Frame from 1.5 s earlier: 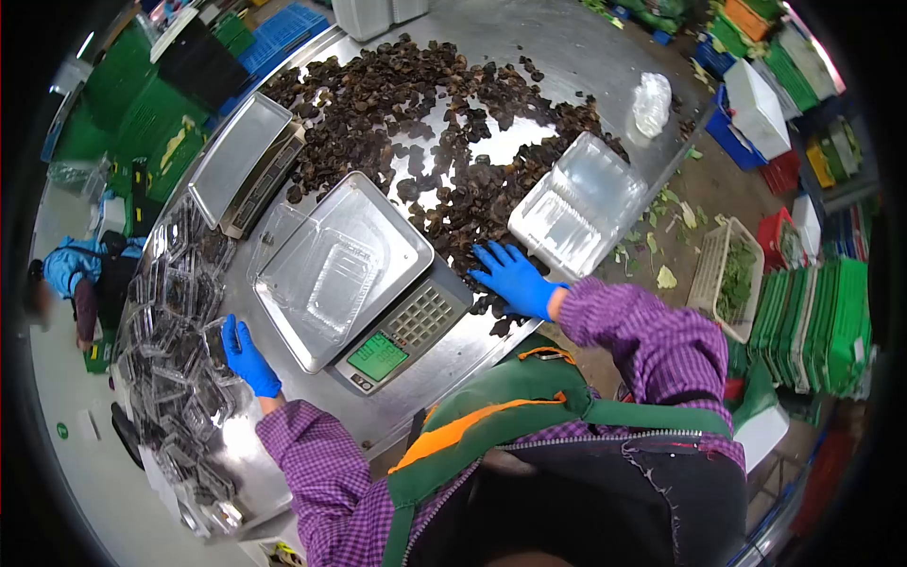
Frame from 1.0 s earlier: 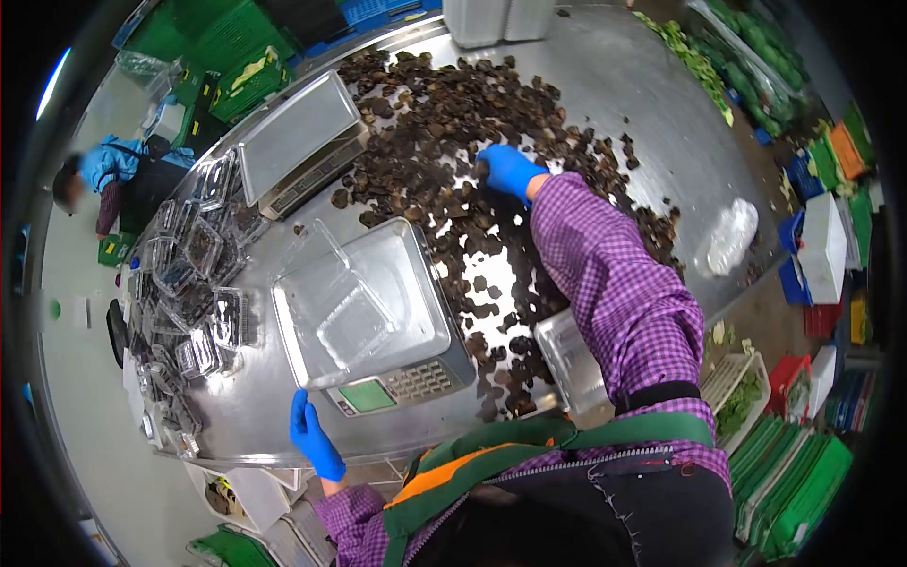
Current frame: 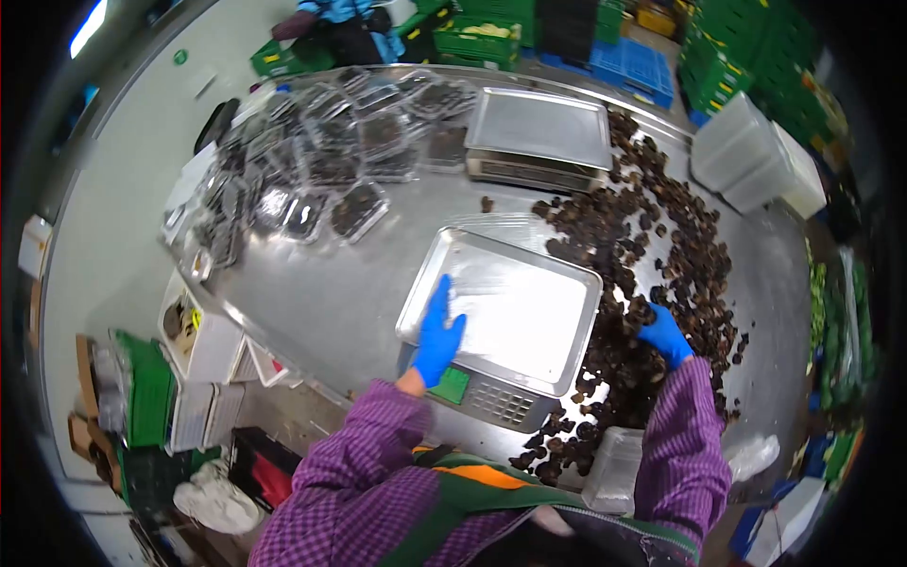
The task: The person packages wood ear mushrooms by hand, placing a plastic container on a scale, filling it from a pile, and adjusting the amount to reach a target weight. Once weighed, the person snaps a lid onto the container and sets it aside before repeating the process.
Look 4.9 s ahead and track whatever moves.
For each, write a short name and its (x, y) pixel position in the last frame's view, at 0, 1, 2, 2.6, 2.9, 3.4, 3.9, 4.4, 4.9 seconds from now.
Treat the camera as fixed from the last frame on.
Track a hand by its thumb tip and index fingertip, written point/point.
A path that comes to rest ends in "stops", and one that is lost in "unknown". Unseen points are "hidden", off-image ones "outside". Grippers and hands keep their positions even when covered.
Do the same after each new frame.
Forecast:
clear plastic clamshell container: (489, 301) (495, 297) (503, 299) (502, 302) (502, 302) (502, 302) (501, 318) (485, 304) (493, 312)
handful of wood ear mushrooms: (638, 315) (496, 319) (500, 317) (500, 317) (500, 317) (500, 317) (500, 314) (484, 302) (493, 309)
left hand: (462, 319)/(447, 279) (468, 324)/(452, 283) (489, 337)/(485, 293) (429, 311)/(427, 291) (433, 309)/(432, 289) (455, 278)/(448, 253) (453, 309)/(450, 272) (440, 328)/(440, 291) (426, 324)/(426, 299)
right hand: (629, 325)/(626, 312) (616, 343)/(653, 321) (517, 322)/(521, 279) (594, 376)/(597, 368) (584, 349)/(589, 337) (551, 303)/(554, 293) (557, 343)/(559, 337) (536, 344)/(545, 326) (605, 355)/(601, 347)

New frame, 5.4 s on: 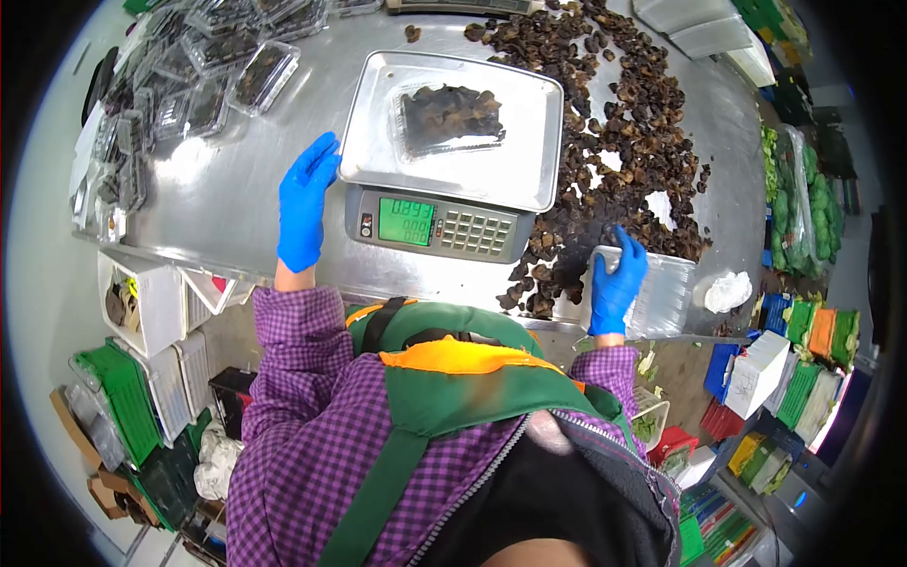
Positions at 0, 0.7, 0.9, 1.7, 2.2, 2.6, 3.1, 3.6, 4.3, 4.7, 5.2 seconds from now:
clear plastic clamshell container: (451, 118) (455, 124) (425, 109) (262, 41) stops
clear plastic clamshell container: hidden (637, 289) (636, 285) (452, 110) (475, 105) (485, 113) (491, 119) (494, 120) (497, 127) stops
handful of wood ear mushrooms: (451, 115) (451, 125) (414, 106) hidden hidden hidden hidden hidden hidden hidden hidden
handful of wood ear mushrooms: hidden hidden hidden hidden (555, 184) (572, 154) (485, 142) stops
handful of wood ear mushrooms: hidden hidden hidden hidden hidden hidden hidden (624, 152) (694, 249) (703, 444) (687, 442)
left hand: (333, 159)/(331, 137) (439, 100)/(423, 88) (376, 95)/(377, 82) (415, 127)/(397, 76) (429, 136)/(415, 87) (437, 140)/(430, 95) (438, 139)/(432, 100) (445, 132)/(440, 98) (702, 242)/(681, 190) (722, 452)/(719, 413) (689, 442)/(700, 421)
right hand: (598, 258)/(618, 229) (609, 286)/(610, 286) (636, 282)/(635, 281) (610, 201)/(654, 196) (561, 197)/(568, 175) (576, 153)/(589, 130) (552, 138)/(563, 102) (614, 157)/(627, 149) (679, 256)/(702, 232) (688, 434)/(714, 435) (680, 439)/(701, 439)

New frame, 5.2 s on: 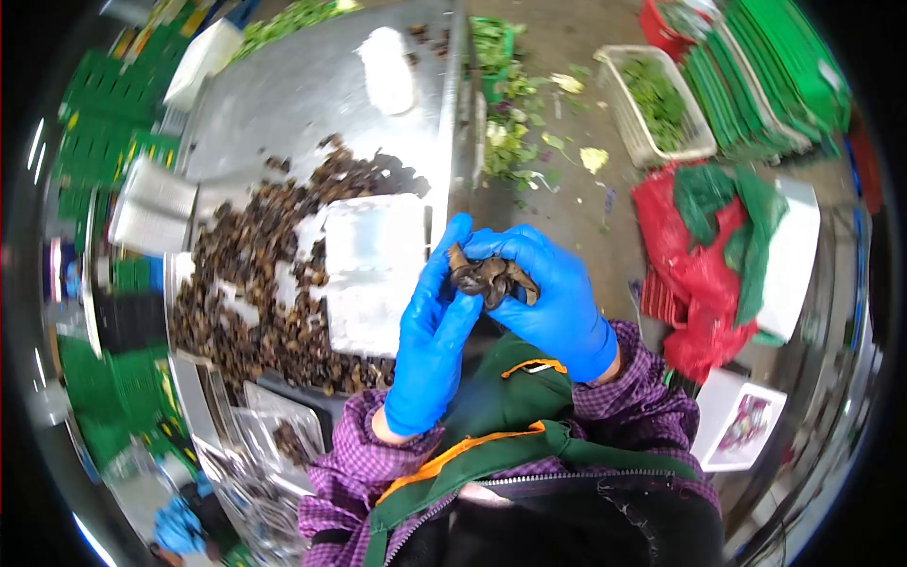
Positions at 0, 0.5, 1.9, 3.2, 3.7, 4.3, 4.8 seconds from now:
handful of wood ear mushrooms: (490, 278) (319, 397) hidden hidden hidden hidden hidden
left hand: (476, 292)/(458, 232) (316, 412)/(307, 383) (298, 476)/(285, 480) (272, 488)/(259, 487) (272, 461)/(266, 454) (331, 475)/(320, 462) (349, 444)/(340, 427)
right hand: (482, 301)/(474, 251) (333, 401)/(301, 392) (267, 394)/(257, 385) (301, 373)/(295, 375) (280, 398)/(264, 400) (260, 429)/(255, 432) (260, 435)/(246, 438)

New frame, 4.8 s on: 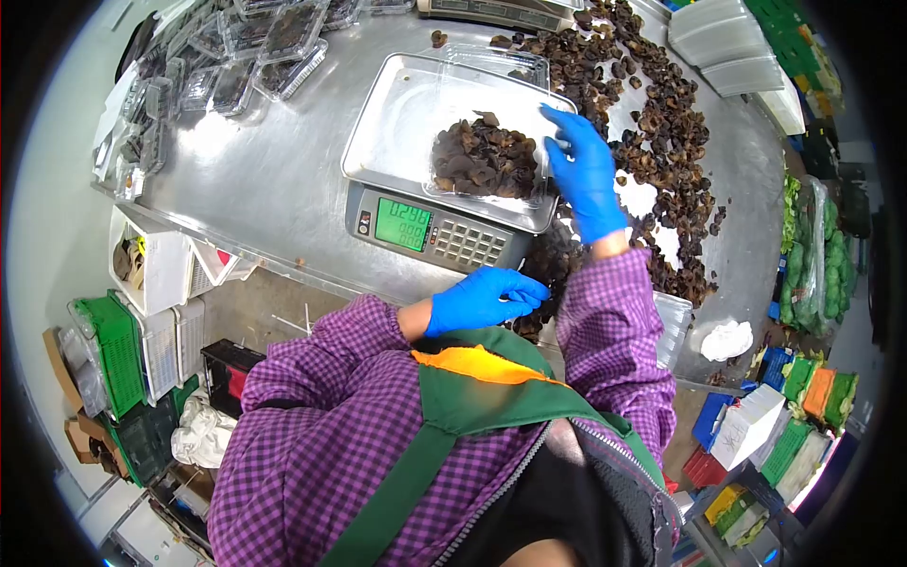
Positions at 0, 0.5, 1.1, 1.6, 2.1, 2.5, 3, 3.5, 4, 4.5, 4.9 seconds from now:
clear plastic clamshell container: (486, 136) (486, 136) (486, 136) (486, 136) (486, 136) (487, 141) (487, 161) (481, 155) stops
clear plastic clamshell container: hidden hidden hidden hidden hidden hidden hidden hidden (631, 327) (629, 327) (668, 329)
left hand: (529, 312)/(544, 294) (490, 253)/(498, 230) (467, 143)/(470, 118) (539, 302)/(547, 269) (427, 134)/(442, 119) (434, 68)/(443, 68) (436, 160)/(424, 110) (435, 178)/(430, 132) (364, 157)/(360, 129) (425, 127)/(420, 101) (466, 123)/(455, 108)
right hand: (546, 144)/(544, 111) (512, 129)/(507, 112) (558, 146)/(555, 136) (585, 237)/(585, 227) (584, 248)/(580, 236) (582, 239)/(579, 226) (566, 204)/(560, 191) (535, 194)/(538, 178) (599, 322)/(605, 311) (598, 317)/(596, 318) (680, 330)/(679, 328)

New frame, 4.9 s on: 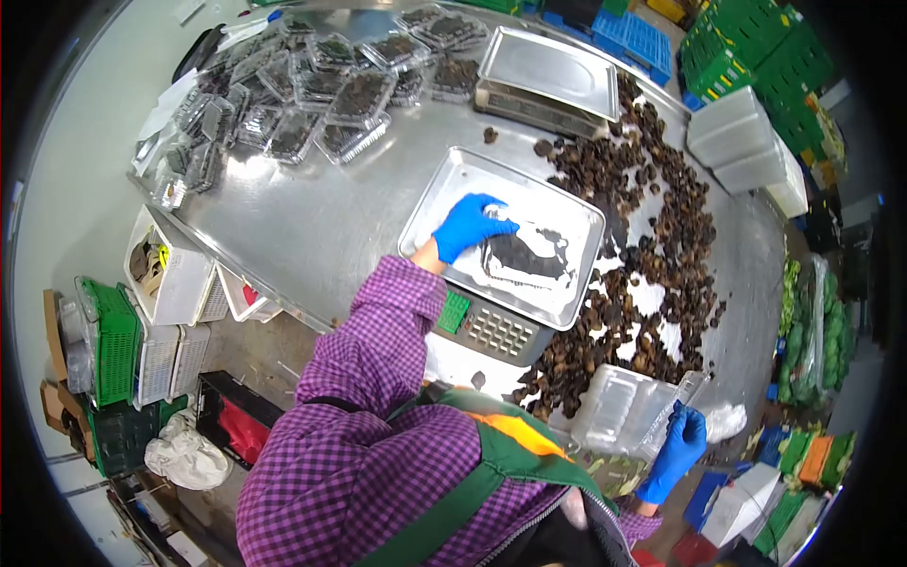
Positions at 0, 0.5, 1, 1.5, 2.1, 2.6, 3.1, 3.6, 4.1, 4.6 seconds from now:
clear plastic clamshell container: (527, 252) (388, 18) (402, 46) (402, 46) hidden hidden hidden hidden hidden hidden
clear plastic clamshell container: (666, 411) (563, 214) (508, 229) (516, 232) (515, 226) (518, 223) (525, 232) (520, 235) (518, 243) (526, 236)
handful of wood ear mushrooms: (524, 255) (384, 12) hidden hidden hidden hidden hidden hidden hidden hidden
handful of wood ear mushrooms: hidden hidden hidden hidden (643, 268) (675, 215) (625, 246) (524, 253) stops
handful of wood ear mushrooms: hidden hidden hidden hidden hidden hidden hidden hidden (587, 175) (612, 239)
left hand: (515, 227)/(505, 209) (327, 26)/(343, 26) (475, 167)/(470, 143) (476, 243)/(479, 197) (469, 225)/(479, 188) (477, 222)/(486, 188) (494, 244)/(490, 202) (485, 247)/(487, 208) (477, 248)/(476, 216) (522, 281)/(513, 221)
right hand: (677, 411)/(676, 410) (565, 304)/(564, 289) (507, 313)/(514, 267) (644, 305)/(665, 294) (645, 273)/(652, 266) (671, 215)/(689, 208) (628, 256)/(627, 238) (571, 214)/(572, 178) (585, 185)/(590, 170) (604, 242)/(613, 224)

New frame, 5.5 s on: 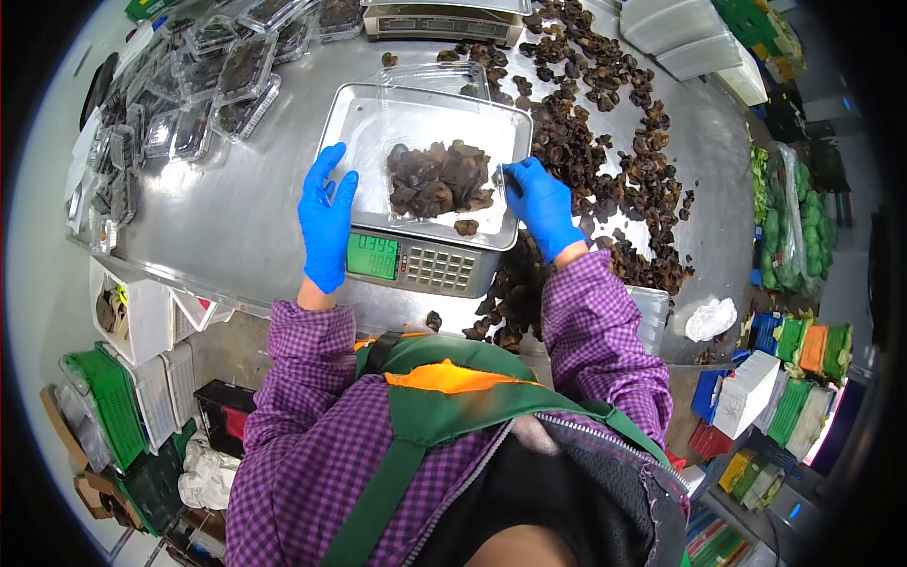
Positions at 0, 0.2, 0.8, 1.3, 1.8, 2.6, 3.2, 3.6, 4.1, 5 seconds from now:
clear plastic clamshell container: (439, 159) (439, 159) (439, 159) (439, 159) (439, 159) (439, 159) (439, 159) (440, 153) (439, 156) (441, 178)
left hand: (350, 179)/(337, 151) (331, 191)/(319, 165) (332, 180)/(323, 154) (345, 173)/(338, 151) (436, 195)/(441, 178) (556, 279)/(561, 221) (375, 125)/(361, 101) (400, 122)/(386, 103) (386, 111)/(382, 88) (394, 217)/(374, 162)
right hand: (507, 190)/(507, 171) (551, 180)/(553, 165) (494, 243)/(497, 222) (463, 242)/(460, 227) (491, 224)/(492, 213) (587, 227)/(590, 217) (554, 227)/(558, 215) (518, 194)/(520, 170) (516, 146)/(517, 138) (505, 201)/(504, 199)

